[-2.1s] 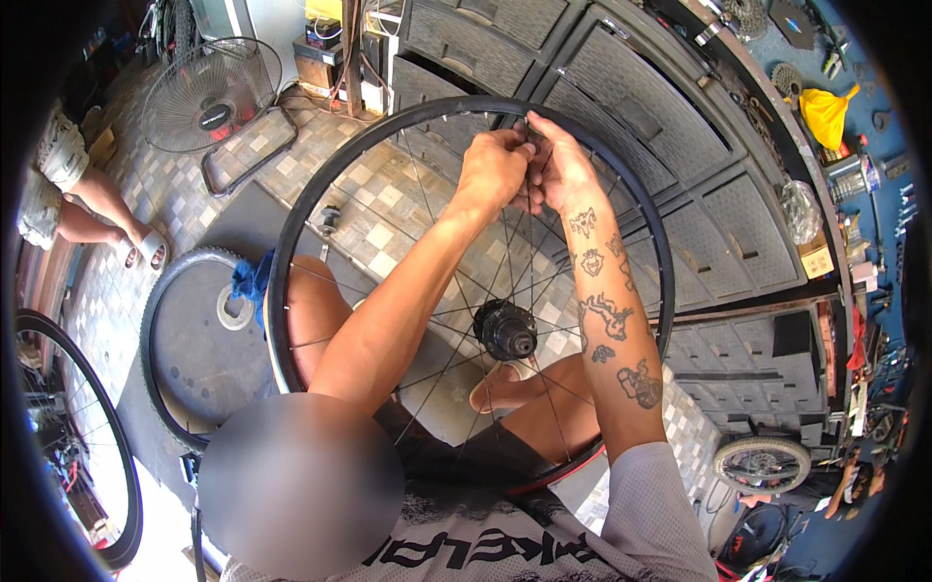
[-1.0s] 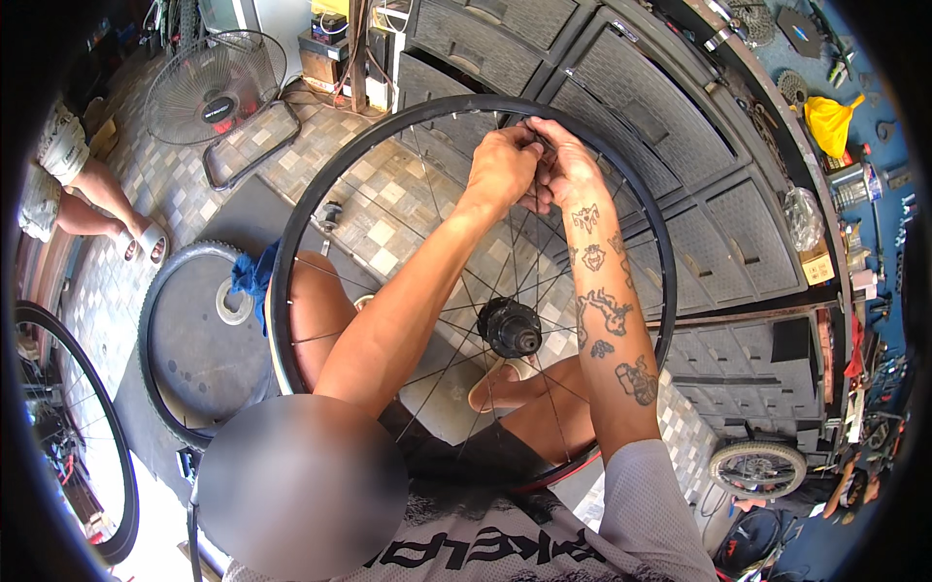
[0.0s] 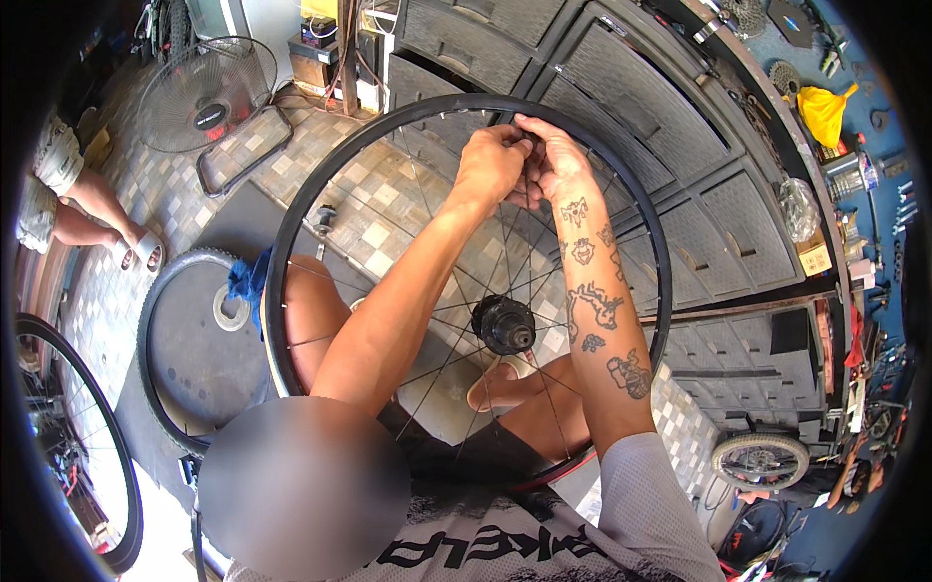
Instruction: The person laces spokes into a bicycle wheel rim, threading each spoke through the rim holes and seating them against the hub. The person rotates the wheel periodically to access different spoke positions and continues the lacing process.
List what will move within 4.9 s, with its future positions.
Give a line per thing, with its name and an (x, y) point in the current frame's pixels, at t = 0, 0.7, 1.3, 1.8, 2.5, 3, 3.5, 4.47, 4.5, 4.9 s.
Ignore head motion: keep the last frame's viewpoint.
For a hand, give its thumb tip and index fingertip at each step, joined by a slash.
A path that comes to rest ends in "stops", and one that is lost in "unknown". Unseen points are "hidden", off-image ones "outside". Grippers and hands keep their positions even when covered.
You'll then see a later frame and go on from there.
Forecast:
black spoked bicycle wheel without tire: (497, 317) (478, 309) (497, 289) (558, 304) (568, 337) (514, 324) (491, 317) (485, 333) (483, 332) (452, 334)
thin black spoke: hidden hidden hidden (321, 365) (262, 327) (206, 283) (513, 409) (375, 282) (369, 276) (298, 200)
thin black spoke: hidden hidden hidden hidden hidden (205, 291) (554, 393) (482, 295) (481, 293) (463, 268)
left hand: (527, 140)/(528, 143) (366, 108)/(350, 104) (249, 194)/(265, 201) (247, 316)/(250, 322) (322, 384)/(323, 383) (233, 343)/(240, 349) (506, 414)/(506, 400) (312, 283)/(319, 291) (311, 286)/(319, 293) (291, 280)/(304, 282)
right hand: (524, 112)/(518, 130) (655, 347)/(652, 342) (679, 207)/(687, 190) (672, 238)/(680, 228) (677, 259)/(695, 249) (672, 276)/(673, 263) (563, 393)/(565, 381) (551, 311)/(554, 309) (542, 314)/(545, 313) (484, 235)/(473, 248)

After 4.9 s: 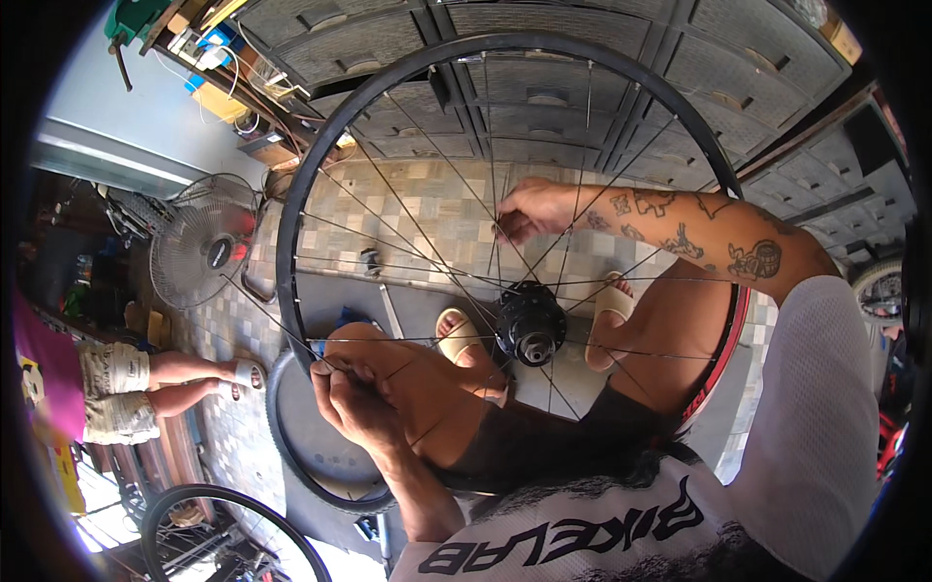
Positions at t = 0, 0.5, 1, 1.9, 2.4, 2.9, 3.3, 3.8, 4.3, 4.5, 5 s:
black spoked bicycle wheel without tire: (529, 311) (542, 312) (541, 314) (563, 285) (518, 311) (445, 351) (425, 350) (531, 296) (527, 303) stops
thin black spoke: (277, 320) (284, 301) (286, 298) hidden hidden (377, 278) (450, 273) (388, 262) (257, 366) (312, 366) (391, 437)
thin black spoke: (499, 247) (509, 274) (509, 274) (563, 326) (636, 404) (612, 415) (587, 253) (560, 159) (581, 197) (576, 225) hidden
left hand: (327, 371)/(340, 366) (337, 360)/(352, 358) (341, 359)/(354, 358) (560, 359)/(566, 335) (611, 407)/(608, 387) (376, 333)/(399, 311) (440, 318)/(454, 310) (432, 311)/(457, 305) (335, 373)/(377, 345) (376, 387)/(379, 327) (500, 353)/(486, 338)
right hand: (501, 203)/(498, 221) (501, 258)/(503, 275) (500, 259)/(503, 275) (544, 278)/(549, 272) (610, 318)/(591, 282) (580, 398)/(568, 384) (656, 370)/(646, 357) (560, 122)/(553, 125) (565, 174)/(565, 151) (588, 219)/(587, 193) (574, 308)/(575, 265)

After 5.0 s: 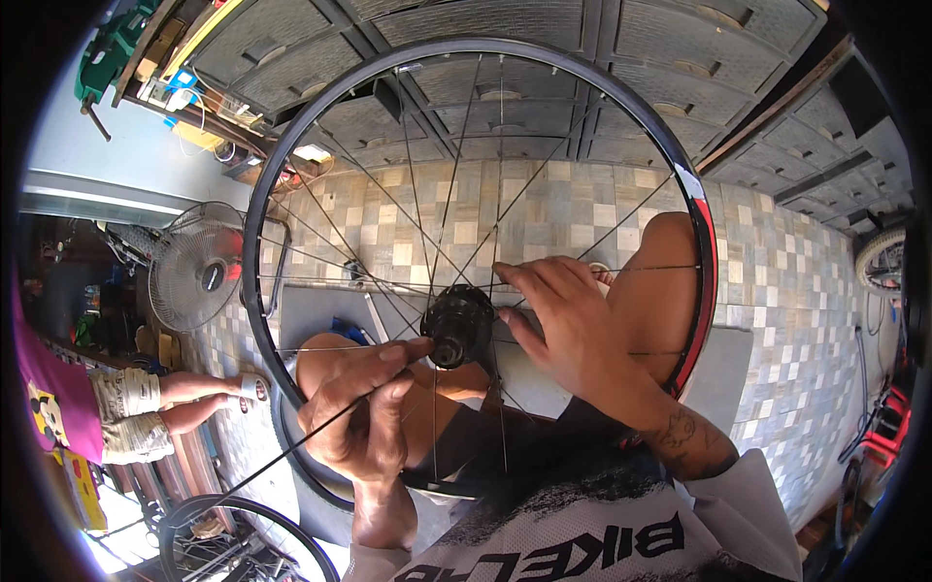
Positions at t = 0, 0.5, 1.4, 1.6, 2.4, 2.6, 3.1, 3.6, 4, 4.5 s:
black spoked bicycle wheel without tire: (460, 314) (461, 316) (440, 328) (440, 328) (440, 328) (440, 328) (440, 328) (464, 313) stops
thin black spoke: (291, 448) (341, 463) (554, 360) (607, 301) (635, 245) (630, 246) (525, 350) (390, 458) (395, 441) hidden
left hand: (400, 373)/(386, 360) (430, 390)/(406, 356) (505, 440)/(519, 439) (463, 439)/(480, 448) (363, 409)/(394, 404) (370, 404)/(396, 404) (446, 497)/(360, 424) (397, 487)/(377, 437) (392, 466)/(380, 434) (460, 353)/(457, 303)
right hand: (511, 315)/(507, 271) (490, 353)/(504, 262) (586, 286)/(567, 292) (627, 237)/(605, 243) (659, 236)/(652, 236) (651, 237)/(645, 237) (452, 398)/(419, 377) (475, 365)/(511, 266) (479, 324)/(504, 256) (474, 328)/(498, 258)

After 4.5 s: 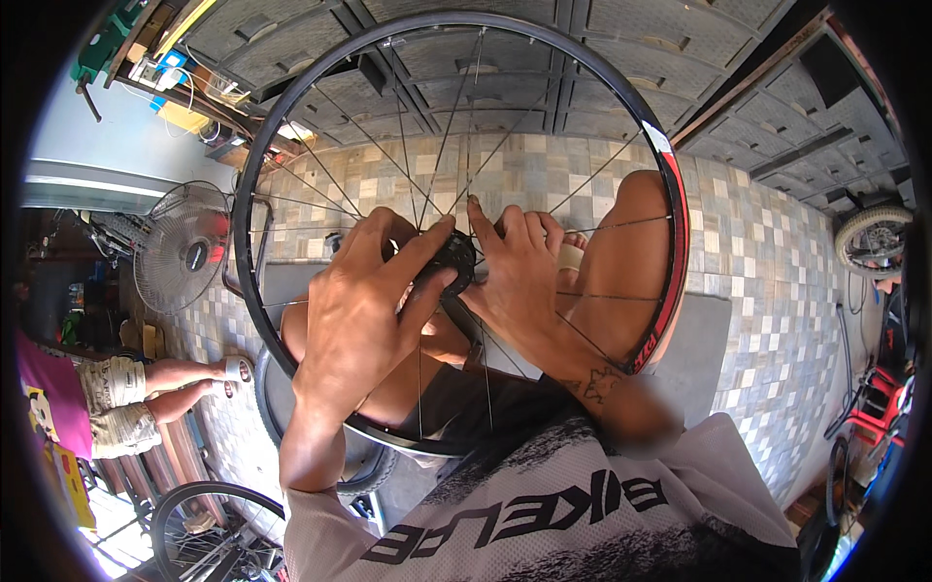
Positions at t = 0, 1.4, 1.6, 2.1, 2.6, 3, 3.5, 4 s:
thin black spoke: hidden hidden (503, 153) (557, 200) (437, 136) (418, 145) (414, 153) (416, 155)
left hand: (442, 284)/(439, 232) (463, 238)/(464, 216) (462, 239)/(459, 222) (460, 133)/(460, 102) (410, 72)/(413, 61) (367, 100)/(374, 91) (367, 104)/(382, 101) (370, 106)/(381, 99)
right hand: (455, 275)/(477, 206) (485, 196)/(486, 181) (513, 132)/(536, 106) (586, 145)/(605, 81) (407, 49)/(408, 41) (383, 50)/(387, 63) (366, 57)/(366, 65) (366, 56)/(368, 64)

